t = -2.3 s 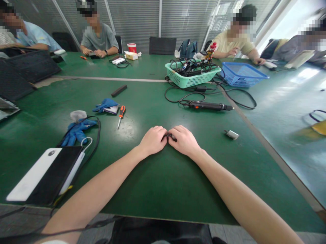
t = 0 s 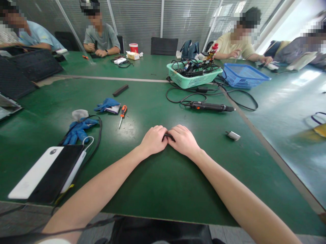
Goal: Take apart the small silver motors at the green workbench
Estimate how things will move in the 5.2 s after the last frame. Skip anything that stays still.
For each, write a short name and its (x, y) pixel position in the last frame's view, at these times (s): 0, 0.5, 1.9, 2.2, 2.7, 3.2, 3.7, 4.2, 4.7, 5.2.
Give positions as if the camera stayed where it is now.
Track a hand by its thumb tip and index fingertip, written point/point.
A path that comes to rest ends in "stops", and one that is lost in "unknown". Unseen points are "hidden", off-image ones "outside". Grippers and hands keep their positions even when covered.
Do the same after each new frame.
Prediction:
small silver motor with black end: (170, 136) (171, 136) (197, 128) (209, 133) (219, 136) (202, 137) (173, 137) (172, 135) (173, 131) (174, 132)
small silver motor with black end: (233, 136) (233, 136) (233, 136) (233, 136) (233, 136) (233, 136) (233, 136) (191, 139) (178, 145) (178, 144)
left hand: (165, 137)/(166, 137) (166, 138)/(166, 137) (165, 138)/(167, 137) (165, 138)/(167, 137) (164, 138)/(166, 137) (164, 138)/(166, 137) (166, 140)/(168, 133) (169, 138)/(168, 133) (169, 136)/(168, 130) (168, 137)/(168, 129)
right hand: (169, 137)/(169, 138) (169, 137)/(169, 137) (194, 129)/(193, 128) (207, 134)/(205, 133) (215, 137)/(215, 134) (199, 137)/(198, 134) (186, 135)/(183, 128) (198, 145)/(188, 139) (178, 148)/(172, 140) (178, 147)/(172, 142)

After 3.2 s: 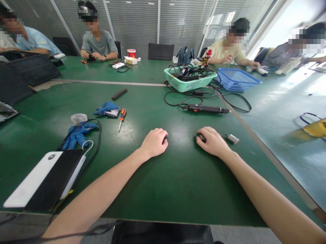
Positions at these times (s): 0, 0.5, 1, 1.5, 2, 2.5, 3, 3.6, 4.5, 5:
small silver motor with black end: (201, 138) (174, 138) (173, 136) (174, 133) (175, 133) (178, 135) (176, 136) (176, 136) (176, 136) (172, 132)
small silver motor with black end: (232, 139) (232, 139) (191, 140) (179, 146) (179, 145) (182, 148) (182, 150) (179, 153) (176, 148) (172, 146)
left hand: (165, 140)/(166, 139) (166, 142)/(168, 135) (169, 140)/(168, 136) (169, 138)/(168, 133) (169, 139)/(168, 132) (168, 139)/(170, 137) (172, 151)/(172, 147) (169, 150)/(169, 147) stops
right hand: (198, 138)/(197, 136) (186, 137)/(182, 130) (197, 146)/(187, 140) (178, 149)/(173, 142) (178, 148)/(173, 143) (178, 149)/(174, 143) (179, 150)/(175, 145) (177, 151)/(172, 145) (175, 147)/(170, 141) (176, 138)/(171, 132)

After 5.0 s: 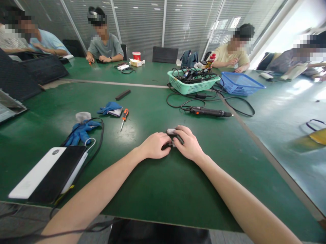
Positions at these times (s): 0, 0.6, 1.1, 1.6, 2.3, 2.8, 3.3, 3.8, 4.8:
small silver motor with black end: (172, 131) (173, 133) (176, 132) (176, 132) (176, 132) (176, 132) (176, 132) (172, 125) (172, 127)
right hand: (176, 139)/(172, 133) (177, 140)/(173, 134) (176, 147)/(172, 142) (178, 149)/(172, 144) (176, 149)/(173, 146) (176, 149)/(172, 146) (175, 149)/(172, 142) (173, 132)/(170, 126) (174, 136)/(172, 128)

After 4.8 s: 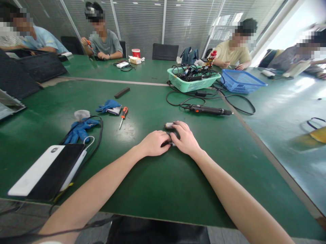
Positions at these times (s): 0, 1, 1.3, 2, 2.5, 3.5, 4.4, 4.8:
right hand: (172, 134)/(170, 127) (173, 140)/(170, 137) (172, 148)/(171, 143) stops

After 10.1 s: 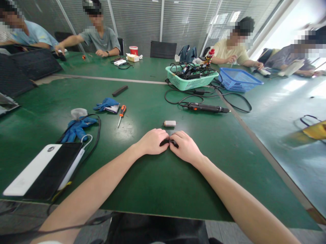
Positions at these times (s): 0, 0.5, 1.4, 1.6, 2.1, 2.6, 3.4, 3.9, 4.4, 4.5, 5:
small silver motor with black end: (172, 142) (172, 142) (171, 142) (171, 141) (170, 141) (170, 142) (170, 142) (170, 142) (174, 144) (175, 144) (190, 137)
right hand: (172, 143)/(170, 143) (172, 143)/(169, 144) (171, 143)/(169, 144) (171, 143)/(169, 144) (169, 143)/(167, 144) (169, 143)/(168, 144) (169, 142)/(168, 144) (170, 143)/(168, 145) (173, 146)/(171, 146) (174, 146)/(172, 146) (188, 139)/(187, 139)

